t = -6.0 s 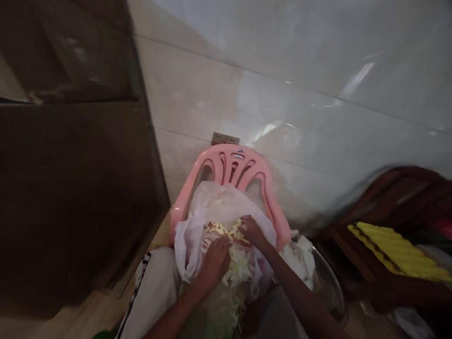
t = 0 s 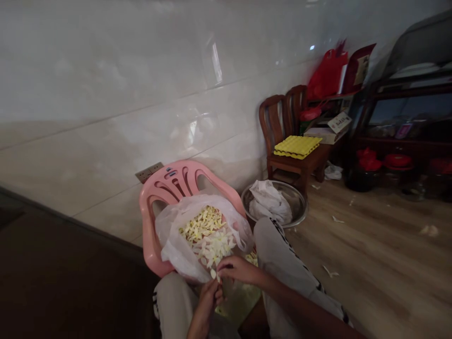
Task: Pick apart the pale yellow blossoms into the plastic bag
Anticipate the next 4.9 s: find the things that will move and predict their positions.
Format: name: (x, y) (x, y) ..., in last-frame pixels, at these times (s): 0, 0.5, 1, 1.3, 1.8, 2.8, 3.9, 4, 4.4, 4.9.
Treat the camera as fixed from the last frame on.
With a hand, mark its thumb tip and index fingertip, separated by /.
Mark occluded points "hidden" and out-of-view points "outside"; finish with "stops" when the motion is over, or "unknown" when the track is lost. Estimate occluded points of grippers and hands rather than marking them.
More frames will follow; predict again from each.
left hand: (220, 278)/(219, 286) (217, 271)/(221, 283) (216, 269)/(219, 275) (219, 269)/(220, 272) (225, 277)/(225, 276) (212, 284)/(219, 269) (215, 280)/(222, 268) (217, 279)/(222, 269) (216, 280)/(220, 269) (222, 276)/(219, 269)
right hand: (218, 274)/(216, 277) (217, 269)/(218, 275) (218, 265)/(223, 272) (219, 263)/(225, 271) unknown

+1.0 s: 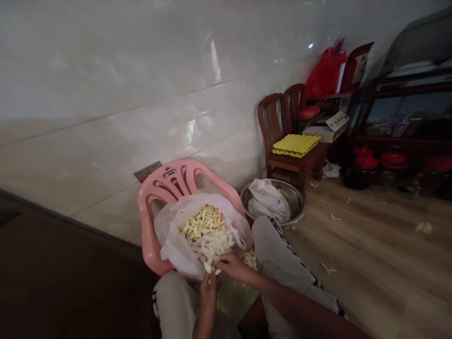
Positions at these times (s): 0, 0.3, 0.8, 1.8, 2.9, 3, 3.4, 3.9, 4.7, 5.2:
pale yellow blossom sprig: (212, 269) (213, 270) (220, 275) (218, 276) (221, 276) (223, 276) (222, 273) (219, 271) (215, 270) (214, 272)
left hand: (215, 267)/(218, 273) (218, 267)/(219, 270) (224, 275)/(224, 274) (211, 282)/(218, 267) (214, 278)/(221, 267) (216, 277)/(222, 267) (215, 278)/(220, 267) (221, 274)/(218, 267) (219, 271)/(215, 263) (216, 269)/(215, 262)

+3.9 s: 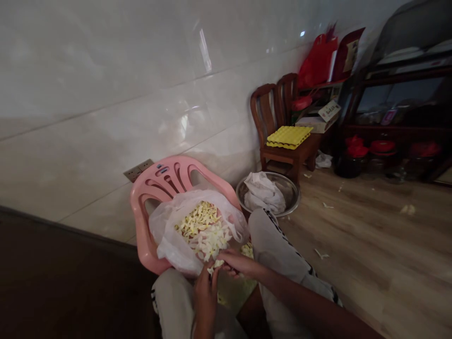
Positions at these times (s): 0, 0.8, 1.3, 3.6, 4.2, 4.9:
pale yellow blossom sprig: (215, 266) (212, 266) (211, 268) (217, 268) (225, 276) (225, 280)
left hand: (218, 269)/(215, 262) (216, 266)/(212, 259) (213, 265)/(212, 258) (219, 266)/(221, 265) (224, 271)/(225, 279) (226, 275)/(229, 273)
right hand: (217, 259)/(220, 264) (217, 259)/(218, 267) (214, 262)/(217, 263) (216, 258)/(210, 257) (216, 266)/(216, 271) (219, 265)/(225, 272)

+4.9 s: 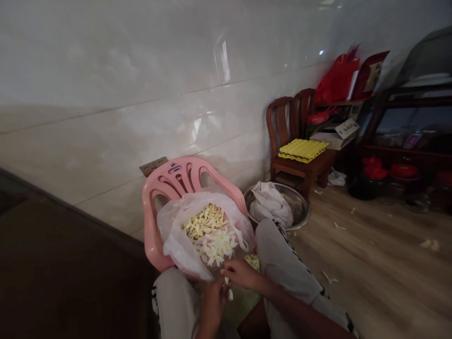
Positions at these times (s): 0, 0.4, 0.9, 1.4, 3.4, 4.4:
pale yellow blossom sprig: (228, 287) (227, 281) (229, 291) (229, 275) (228, 292) (224, 273)
left hand: (230, 282)/(233, 281) (227, 281)/(229, 270) (229, 283)/(233, 287) (222, 279)/(228, 271) unknown

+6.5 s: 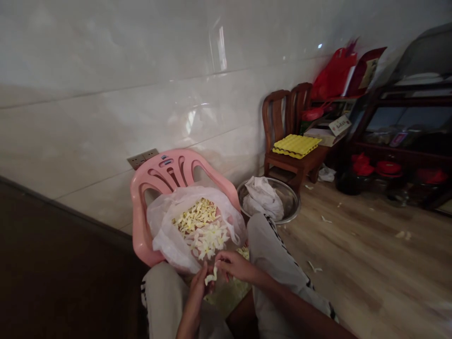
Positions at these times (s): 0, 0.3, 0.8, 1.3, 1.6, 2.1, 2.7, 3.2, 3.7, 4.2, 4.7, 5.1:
pale yellow blossom sprig: (212, 276) (210, 263) (208, 269) (213, 268) (213, 269) (218, 272) (217, 274) (213, 273) (213, 269) (210, 270) stops
left hand: (207, 258)/(215, 273) (199, 258)/(212, 270) (211, 266)/(212, 279) (217, 268)/(217, 266) (215, 270)/(215, 264) (216, 273)/(218, 272) (223, 272)/(221, 273) (217, 267)/(217, 276) (216, 269)/(215, 267) (212, 265)/(212, 265) stops
right hand: (214, 263)/(218, 268) (216, 260)/(218, 261) (215, 267)/(214, 269) (214, 264)/(223, 272) (213, 261)/(220, 276) (216, 268)/(224, 272) (220, 256)/(228, 267) (216, 253)/(224, 266) (218, 251)/(225, 267) (214, 262)/(219, 267) stops

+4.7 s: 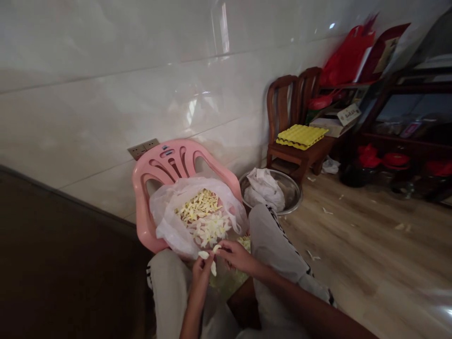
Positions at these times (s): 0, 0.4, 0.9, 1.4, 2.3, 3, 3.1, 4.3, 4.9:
left hand: (213, 252)/(213, 253) (213, 252)/(213, 254) (214, 252)/(213, 251) (218, 258)/(219, 247) (219, 254)/(217, 254) (218, 253)/(218, 249) (218, 253)/(218, 248) (216, 252)/(215, 251) (218, 253)/(216, 253)

